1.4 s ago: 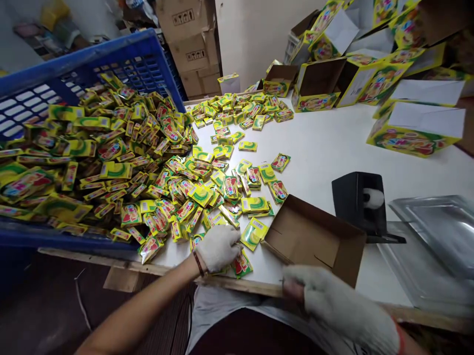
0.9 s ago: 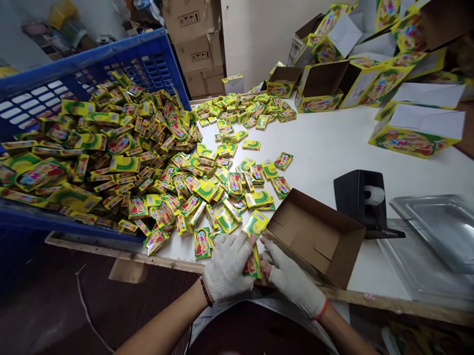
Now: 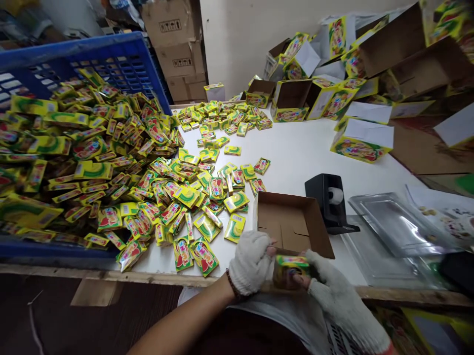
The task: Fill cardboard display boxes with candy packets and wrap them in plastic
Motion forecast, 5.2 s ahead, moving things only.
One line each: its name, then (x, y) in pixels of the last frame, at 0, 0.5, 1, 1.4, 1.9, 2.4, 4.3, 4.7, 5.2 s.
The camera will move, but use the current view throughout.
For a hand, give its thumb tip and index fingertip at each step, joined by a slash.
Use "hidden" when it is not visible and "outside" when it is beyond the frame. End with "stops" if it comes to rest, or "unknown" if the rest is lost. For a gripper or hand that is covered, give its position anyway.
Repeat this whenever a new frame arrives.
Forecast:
stack of yellow-green candy packets: (291, 272) (264, 271) (244, 271) (248, 260) (245, 267) (234, 264) hidden hidden (266, 258)
left hand: (271, 253)/(273, 246) (248, 245)/(241, 237) (228, 267)/(221, 267) (212, 268)/(214, 245) (224, 267)/(223, 259) (211, 250)/(217, 247) unknown
right hand: (295, 273)/(296, 270) (278, 272)/(264, 267) (261, 275)/(247, 270) (252, 264)/(245, 253) (258, 273)/(242, 260) (235, 282)/(230, 253) unknown

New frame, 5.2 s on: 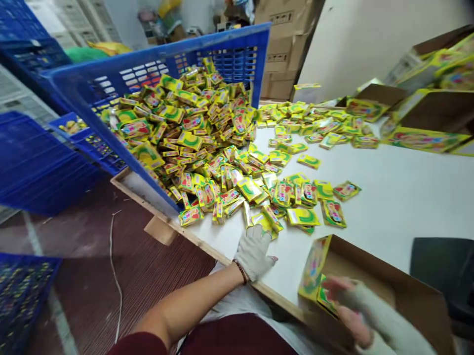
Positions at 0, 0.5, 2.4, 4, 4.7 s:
stack of yellow-green candy packets: (327, 294) (350, 315) stops
stack of yellow-green candy packets: hidden (263, 236) (256, 250) (251, 246) (353, 282)
left hand: (276, 256)/(268, 235) (260, 242)/(258, 237) (242, 203)/(243, 200) (244, 211)/(260, 216) (345, 326)/(352, 326)
right hand: (320, 308)/(310, 287) (267, 260)/(269, 237) (268, 265)/(261, 244) (253, 264)/(256, 231) (346, 280)/(330, 276)

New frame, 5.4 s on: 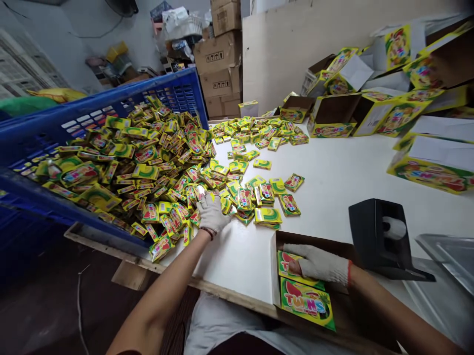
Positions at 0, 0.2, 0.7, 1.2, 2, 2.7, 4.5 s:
yellow-green candy packet: hidden (205, 194) (363, 296) (338, 312) (345, 311) stops
yellow-green candy packet: hidden hidden hidden hidden (235, 207) (329, 257) hidden
left hand: (233, 216)/(224, 199) (214, 206)/(215, 203) (329, 319)/(315, 263) (306, 318)/(312, 282) (228, 209)/(232, 204) (310, 295)/(309, 263) (319, 324)/(314, 280)
right hand: (286, 265)/(277, 257) (298, 253)/(288, 243) (370, 289)/(368, 291) (325, 311)/(312, 295) (330, 270)/(323, 272) (312, 241)/(313, 254) (289, 244)/(300, 260)

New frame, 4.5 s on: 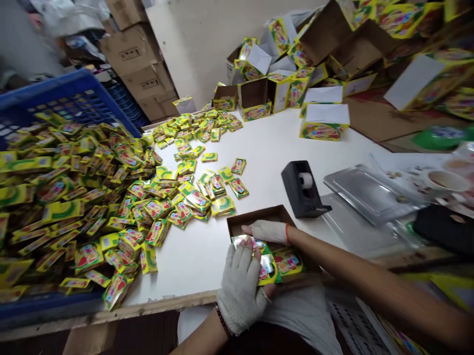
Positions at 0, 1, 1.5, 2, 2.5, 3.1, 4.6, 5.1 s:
stack of yellow-green candy packets: hidden (238, 190) (244, 187) (236, 189) (215, 195) (200, 196) (191, 229) (189, 242)
left hand: (272, 283)/(261, 248) (236, 214)/(223, 184) (220, 202)/(222, 197) (223, 191)/(230, 195) (199, 205)/(206, 195) (183, 207)/(183, 205) (180, 232)/(188, 240) unknown
right hand: (239, 226)/(251, 236) (234, 192)/(236, 188) (241, 182)/(238, 183) (234, 178)/(238, 181) (206, 191)/(210, 189) (196, 196)/(197, 194) (172, 235)/(173, 227) unknown

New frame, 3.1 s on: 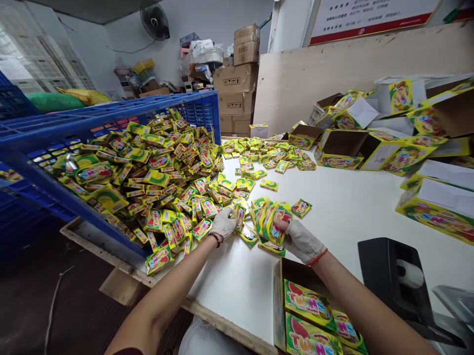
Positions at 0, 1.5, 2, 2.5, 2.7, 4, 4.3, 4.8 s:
stack of yellow-green candy packets: (271, 222) (244, 246) (233, 257) (223, 266) (227, 276) (291, 248) (332, 284) (318, 278)
left hand: (236, 219)/(236, 216) (231, 242)/(230, 253) unknown
right hand: (269, 220)/(265, 216) (240, 245)/(232, 235) unknown

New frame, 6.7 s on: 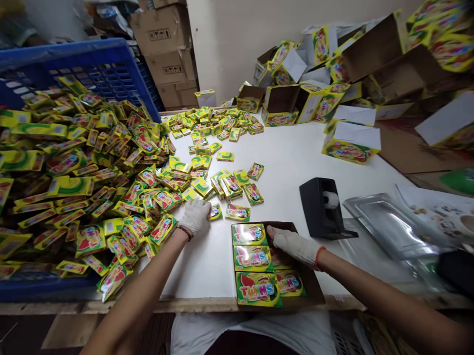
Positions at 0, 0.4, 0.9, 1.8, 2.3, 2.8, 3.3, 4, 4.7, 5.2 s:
yellow-green candy packet: (214, 211) (274, 222) (274, 237) (272, 237) (271, 237) hidden hidden (268, 237) (275, 237) (275, 237)
left hand: (205, 216)/(210, 209) (261, 235)/(263, 204) (264, 262)/(256, 235) (265, 263)/(257, 234) (264, 264)/(257, 235) (265, 264)/(258, 236) (264, 263)/(258, 234) (264, 264)/(258, 238) (264, 265)/(258, 238) (232, 200)/(227, 181)

